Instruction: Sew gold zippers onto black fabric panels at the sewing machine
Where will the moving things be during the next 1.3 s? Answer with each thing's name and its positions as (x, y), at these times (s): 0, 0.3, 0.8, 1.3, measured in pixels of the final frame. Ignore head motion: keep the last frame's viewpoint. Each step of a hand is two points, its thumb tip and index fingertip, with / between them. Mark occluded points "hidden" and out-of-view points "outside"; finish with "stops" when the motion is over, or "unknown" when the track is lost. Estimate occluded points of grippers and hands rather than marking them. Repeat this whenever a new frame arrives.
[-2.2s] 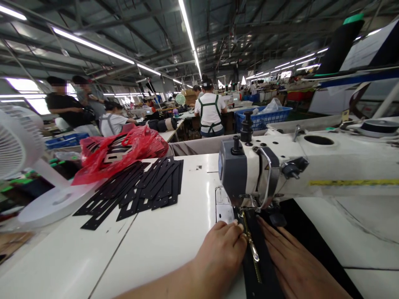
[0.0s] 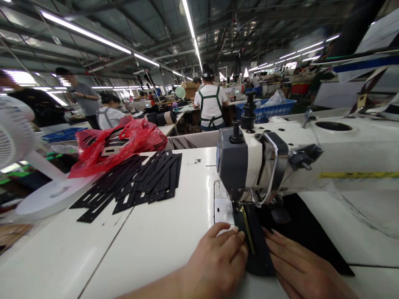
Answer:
black fabric panel with gold zipper: (274, 228) (274, 219) (268, 212) (261, 211)
left hand: (247, 248)/(250, 247) (245, 236)/(247, 234) (242, 224)/(243, 222) (241, 221)/(241, 221)
right hand: (283, 265)/(251, 248) (272, 245)/(250, 236) (263, 224)/(245, 217) (263, 218)/(250, 217)

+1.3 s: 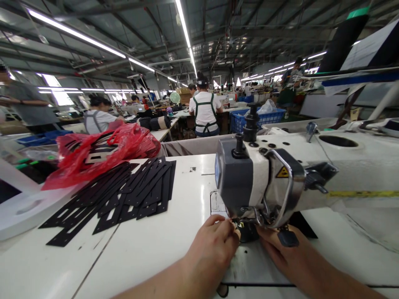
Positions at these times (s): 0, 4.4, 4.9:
black fabric panel with gold zipper: (262, 226) (321, 290) (325, 292)
left hand: (241, 238)/(241, 237) outside outside

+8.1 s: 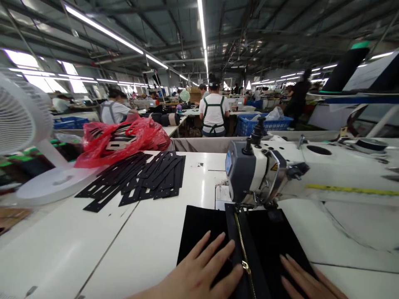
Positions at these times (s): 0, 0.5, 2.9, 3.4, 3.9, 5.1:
black fabric panel with gold zipper: (256, 249) (259, 266) (272, 275) (290, 274) (284, 273) (272, 258)
left hand: (228, 287)/(245, 267) (223, 239)/(236, 233) (215, 254)/(226, 237) (280, 271)/(299, 257) (244, 291)/(246, 270) (233, 224)/(237, 219)

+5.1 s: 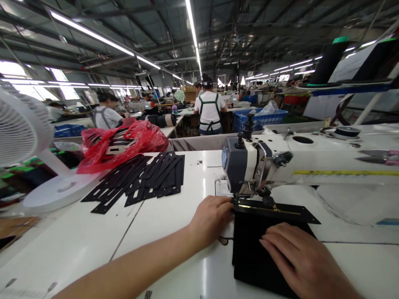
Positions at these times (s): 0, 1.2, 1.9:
black fabric panel with gold zipper: (268, 239) (271, 225) (271, 227)
left hand: (233, 214)/(236, 209) (236, 215)/(239, 212) (233, 203)/(237, 207)
right hand: (274, 243)/(262, 237) (253, 224)/(245, 207) (254, 219)/(246, 209)

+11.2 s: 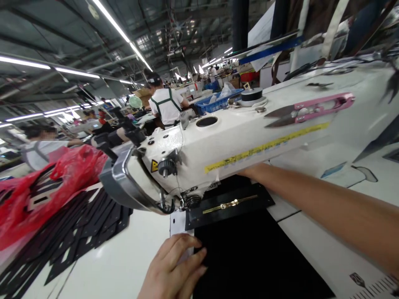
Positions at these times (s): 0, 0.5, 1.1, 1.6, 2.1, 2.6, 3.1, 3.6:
black fabric panel with gold zipper: (246, 241) (244, 242) (233, 240) (233, 235) (228, 232) (232, 233) (231, 234) (232, 227)
left hand: (198, 263)/(205, 252) (185, 233)/(195, 220) (184, 220)/(191, 218) (190, 227)/(196, 220) (188, 228)/(195, 222) (189, 225)/(196, 221) (190, 222)/(197, 220) (191, 219)/(195, 220)

